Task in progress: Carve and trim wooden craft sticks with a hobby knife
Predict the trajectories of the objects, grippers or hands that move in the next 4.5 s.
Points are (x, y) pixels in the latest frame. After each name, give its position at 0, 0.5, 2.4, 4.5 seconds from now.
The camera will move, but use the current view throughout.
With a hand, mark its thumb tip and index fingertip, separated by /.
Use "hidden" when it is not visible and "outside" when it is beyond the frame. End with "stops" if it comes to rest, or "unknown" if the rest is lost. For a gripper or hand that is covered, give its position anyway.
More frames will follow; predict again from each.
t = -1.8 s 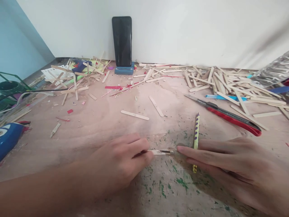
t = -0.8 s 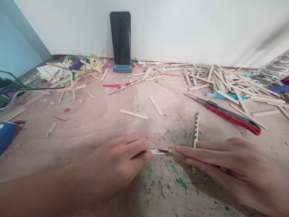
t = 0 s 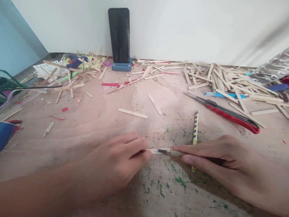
wooden craft stick: (154, 151) (154, 151) (155, 152) (164, 161)
left hand: (142, 153)/(151, 158) (143, 153)/(152, 157) (141, 152)/(150, 160) (149, 165)/(149, 170)

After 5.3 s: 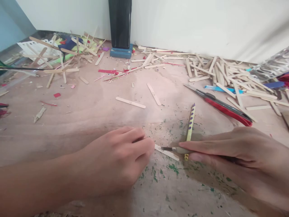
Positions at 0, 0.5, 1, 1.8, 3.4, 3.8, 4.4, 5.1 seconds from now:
wooden craft stick: (160, 149) (160, 149) (160, 153) (159, 151) (159, 151) (159, 151) (159, 151) (154, 151)
left hand: (146, 152)/(150, 152) (147, 153)/(147, 155) (149, 172)/(150, 173) (142, 197)/(137, 196) (150, 196)/(146, 191) (149, 200)/(143, 193) (147, 195)/(139, 190) (147, 165)/(144, 168)
right hand: (189, 154)/(174, 154) (206, 156)/(173, 146) (207, 156)/(177, 150) (210, 167)/(178, 149) unknown

